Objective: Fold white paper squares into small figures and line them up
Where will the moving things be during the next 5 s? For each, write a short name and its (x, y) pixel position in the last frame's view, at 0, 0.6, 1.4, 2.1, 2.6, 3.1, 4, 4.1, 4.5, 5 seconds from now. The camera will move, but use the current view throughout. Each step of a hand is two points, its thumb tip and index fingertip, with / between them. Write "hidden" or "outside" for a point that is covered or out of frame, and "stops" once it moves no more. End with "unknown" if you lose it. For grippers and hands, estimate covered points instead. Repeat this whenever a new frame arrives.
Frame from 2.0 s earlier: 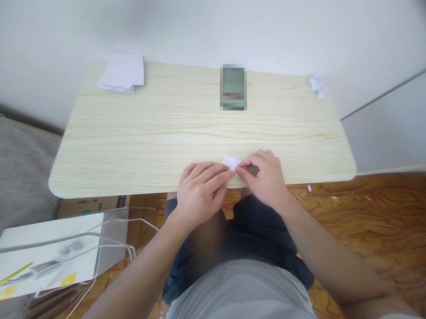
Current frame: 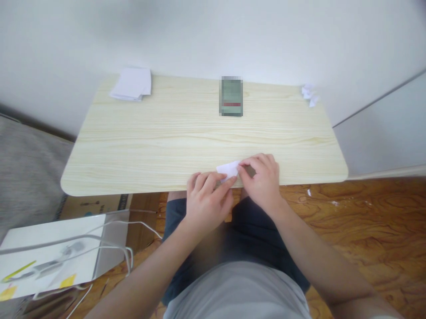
small folded white paper: (228, 169) (227, 168) (230, 174) (228, 167) (228, 165) (227, 166) (224, 167) (225, 167) (223, 161) (232, 158)
left hand: (228, 192)/(238, 180) (222, 189)/(233, 178) (225, 189)/(231, 180) (223, 171)/(223, 171) (222, 171)/(223, 171) (221, 171)/(222, 170) (214, 171)/(216, 165) (214, 170)/(214, 165) (219, 170)/(222, 152) (228, 164)/(236, 150)
right hand: (242, 167)/(241, 166) (237, 167)/(238, 166) (239, 176)/(238, 167) (234, 173)/(231, 174) (230, 173)/(231, 172) (230, 174)/(231, 172) (231, 174)/(226, 169) (231, 174)/(226, 169) (232, 164)/(233, 160) (238, 162)/(243, 155)

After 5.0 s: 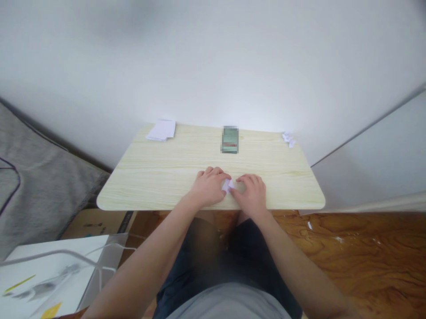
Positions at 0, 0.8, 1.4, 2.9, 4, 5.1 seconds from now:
small folded white paper: (228, 185) (231, 187) (225, 189) (221, 178) (228, 168) (230, 168)
left hand: (224, 190)/(231, 179) (229, 190)/(230, 183) (225, 190)/(222, 185) (215, 178)/(220, 173) (225, 174)/(227, 167) (227, 173)/(226, 167)
right hand: (232, 189)/(236, 183) (232, 189)/(232, 189) (227, 187)/(231, 180) (227, 180)/(226, 176) (233, 170)/(233, 168) (231, 174)/(232, 168)

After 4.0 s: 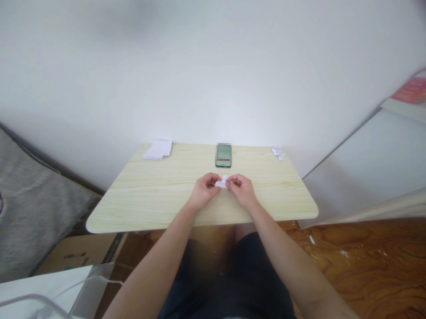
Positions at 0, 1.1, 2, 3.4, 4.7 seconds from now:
left hand: (219, 189)/(221, 181) (221, 187)/(221, 181) (222, 186)/(220, 183) (220, 183)/(218, 180) (218, 180)/(218, 178)

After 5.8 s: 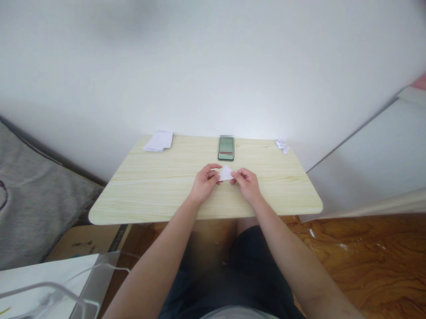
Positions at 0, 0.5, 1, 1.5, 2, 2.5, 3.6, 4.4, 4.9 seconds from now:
small folded white paper: (226, 174) (228, 177) (230, 175) (228, 177) (225, 186) (228, 172) stops
left hand: (221, 176)/(222, 168) (223, 179)/(224, 171) (224, 178)/(224, 178) (223, 175)/(221, 177) (226, 178)/(223, 180) (225, 177)/(223, 175) (224, 175)/(222, 175) (224, 176)/(219, 176) (224, 177)/(218, 170)
right hand: (233, 173)/(234, 180) (229, 178)/(228, 181) (228, 178)/(227, 179) (228, 178)/(227, 182) (226, 182)/(228, 184) (230, 176)/(230, 177) stops

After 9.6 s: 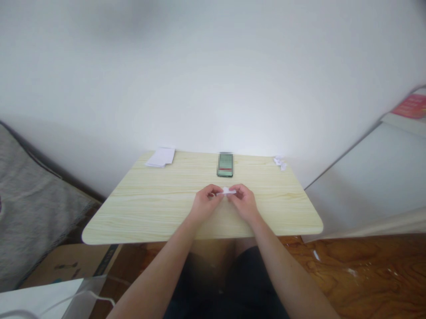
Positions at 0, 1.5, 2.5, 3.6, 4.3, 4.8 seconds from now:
small folded white paper: (226, 191) (228, 196) (227, 198) (238, 172) (210, 170) (215, 182)
left hand: (222, 195)/(223, 193) (224, 193)/(224, 191) (224, 195)/(223, 195) (238, 165)/(236, 169) (216, 124)/(216, 127) (208, 152)/(207, 155)
right hand: (229, 195)/(230, 191) (229, 194)/(227, 192) (228, 196)/(226, 196) (236, 174)/(236, 170) (228, 145)/(228, 150) (217, 183)/(218, 179)

